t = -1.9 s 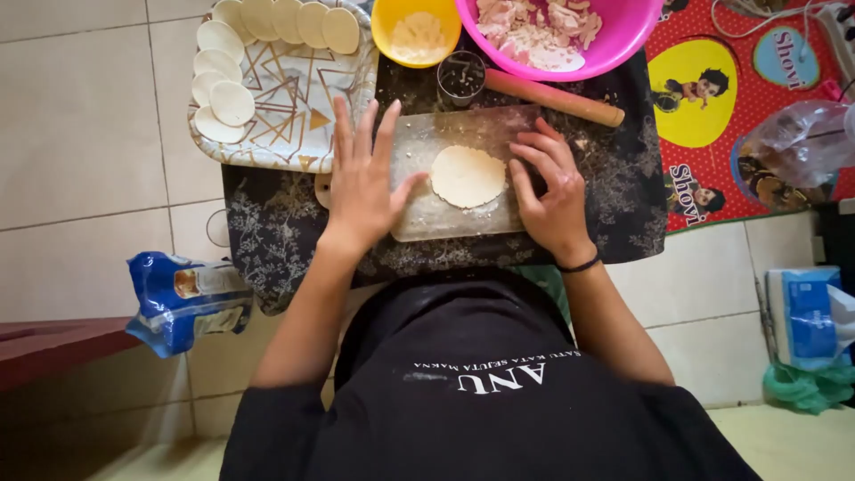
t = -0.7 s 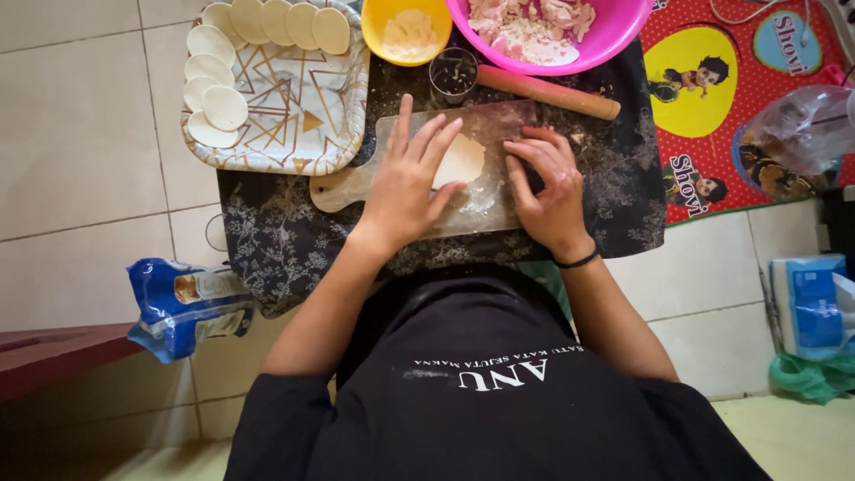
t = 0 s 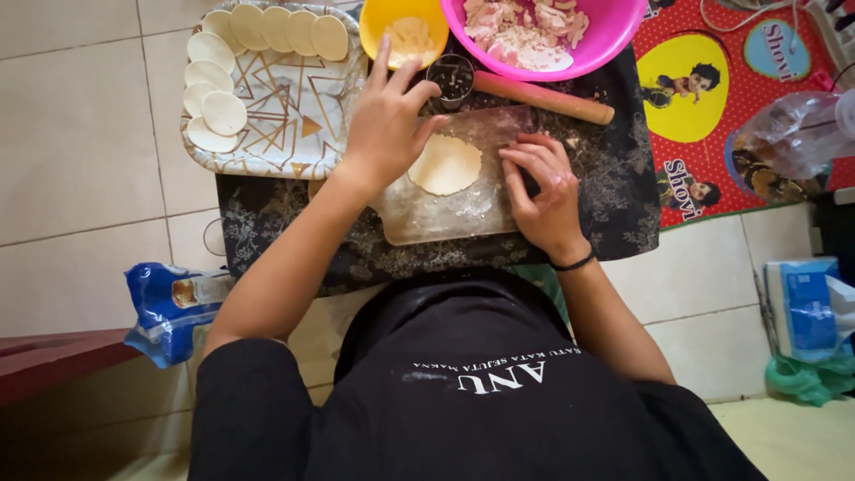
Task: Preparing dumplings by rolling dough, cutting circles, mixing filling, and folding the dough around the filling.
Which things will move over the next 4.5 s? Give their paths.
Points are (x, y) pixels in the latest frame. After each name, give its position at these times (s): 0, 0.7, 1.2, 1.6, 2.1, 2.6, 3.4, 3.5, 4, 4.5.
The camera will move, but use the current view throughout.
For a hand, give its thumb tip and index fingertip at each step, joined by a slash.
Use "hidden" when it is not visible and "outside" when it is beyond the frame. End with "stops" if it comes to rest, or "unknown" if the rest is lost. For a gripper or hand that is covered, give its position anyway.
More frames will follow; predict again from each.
round metal cutter: (450, 80) (449, 90) (447, 152) (448, 152) (444, 153) (442, 152) (437, 159) (436, 159) (438, 155) (438, 163)
left hand: (444, 114)/(432, 98) (448, 115)/(435, 119) (466, 178)/(447, 99) (453, 178)/(444, 100) (453, 179)/(443, 100) (457, 183)/(440, 96) (427, 189)/(433, 98) (429, 193)/(432, 98) (431, 201)/(432, 102) (432, 192)/(437, 100)
right hand: (506, 169)/(500, 154) (508, 170)/(503, 154) (451, 179)/(476, 108) (459, 183)/(466, 114) (460, 183)/(464, 117) (469, 186)/(463, 116) (427, 183)/(424, 129) (428, 183)/(424, 127) (430, 171)/(430, 114) (428, 158)/(418, 138)

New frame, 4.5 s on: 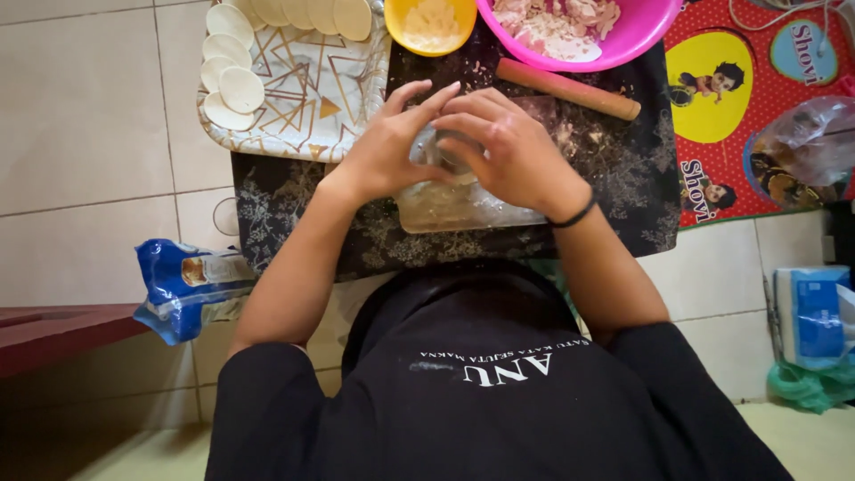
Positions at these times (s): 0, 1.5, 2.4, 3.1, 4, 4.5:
round metal cutter: (456, 152) hidden (450, 138) stops
left hand: (445, 183)/(456, 87) (442, 172)/(438, 136) stops
right hand: (446, 147)/(437, 126) (459, 165)/(443, 154) (428, 137)/(430, 99) (429, 140)/(422, 109) (430, 131)/(425, 122) (435, 138)/(427, 130)

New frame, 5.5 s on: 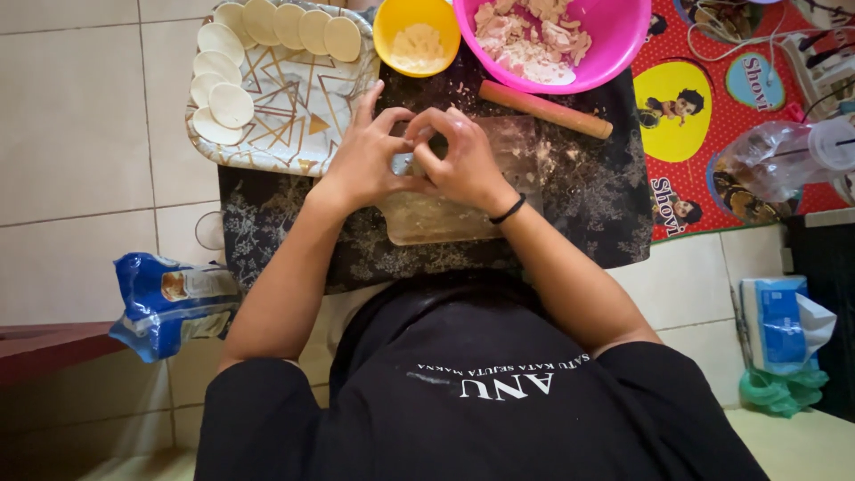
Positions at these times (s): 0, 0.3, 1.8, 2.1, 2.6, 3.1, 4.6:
round metal cutter: (432, 151) (432, 150) (433, 154) (432, 155) (433, 155) (445, 160) (454, 84)
left hand: (429, 190)/(419, 149) (431, 191)/(422, 150) (432, 191)/(418, 154) (432, 192)/(419, 152) (430, 190)/(420, 150) (433, 194)/(432, 149) (436, 165)/(429, 144)
right hand: (420, 149)/(413, 140) (421, 150)/(414, 139) (420, 149)/(415, 142) (419, 154)/(414, 145) (420, 156)/(416, 146) (452, 151)/(458, 108) (445, 112)/(456, 104)

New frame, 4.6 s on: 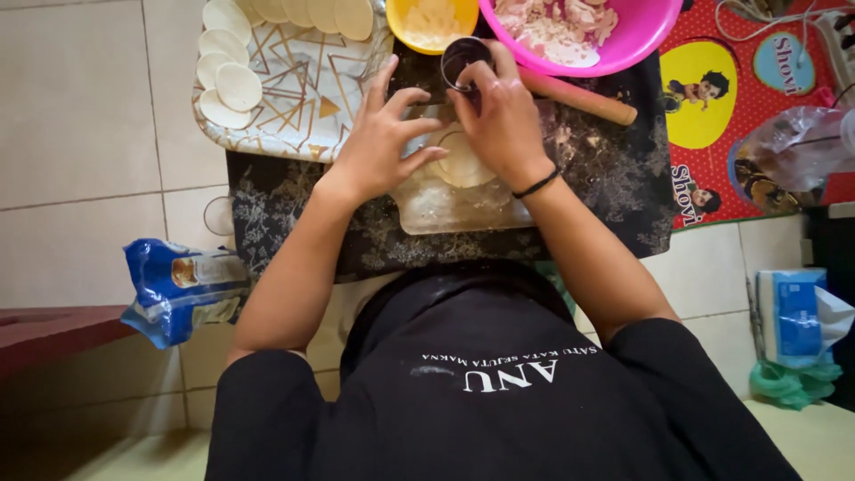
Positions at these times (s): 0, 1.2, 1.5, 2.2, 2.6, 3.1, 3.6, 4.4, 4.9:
dough scrap strip: hidden (484, 170) (468, 165) (475, 178) (538, 118) (487, 158) (500, 152) stops
left hand: (446, 150)/(439, 128) (443, 130)/(439, 131) (459, 157)/(461, 147) (477, 176)/(474, 174) (463, 158)/(462, 150) (473, 173)/(473, 162) (478, 182)/(482, 166) (480, 194)/(486, 164) (479, 192)/(484, 164)
right hand: (456, 95)/(468, 86) (494, 167)/(502, 163) (498, 169)/(502, 157) (479, 189)/(477, 172) (538, 130)/(541, 119) (509, 167)/(500, 161) (515, 141)/(509, 142) (504, 157)/(498, 158) (493, 158)/(493, 157)

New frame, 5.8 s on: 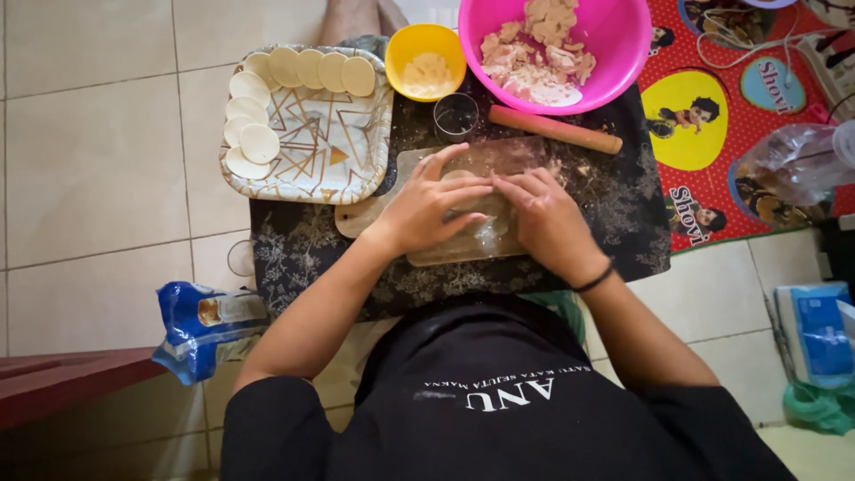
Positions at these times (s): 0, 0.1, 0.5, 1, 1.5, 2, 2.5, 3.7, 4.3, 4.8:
left hand: (484, 217)/(490, 189) (485, 216)/(492, 189) (487, 218)/(495, 191) (488, 221)/(495, 186) (493, 224)/(494, 197) (489, 219)/(503, 175) (486, 198)/(495, 158) (458, 169)/(462, 159) (464, 183)/(462, 163) (460, 178)/(461, 161)
right hand: (519, 196)/(493, 183) (530, 204)/(497, 188) (514, 188)/(503, 188) (518, 198)/(512, 196) (505, 200)/(506, 191) (506, 188)/(512, 196) (524, 204)/(500, 177) (494, 188)/(503, 190) (516, 197)/(491, 194) (528, 183)/(499, 183)

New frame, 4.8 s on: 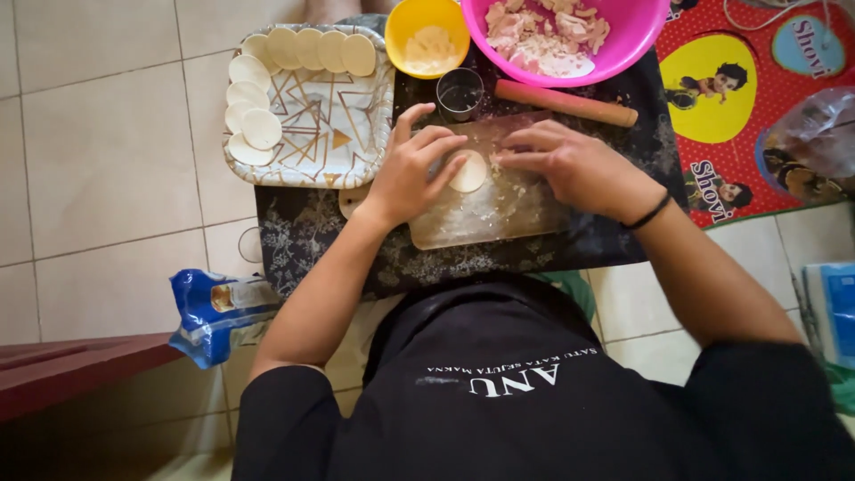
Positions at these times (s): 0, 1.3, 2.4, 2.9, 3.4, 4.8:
right hand: (535, 161)/(505, 163) (496, 166)/(500, 168) (501, 166)/(486, 173) (532, 155)/(522, 161) (514, 172)/(513, 167) (511, 178)/(513, 164)

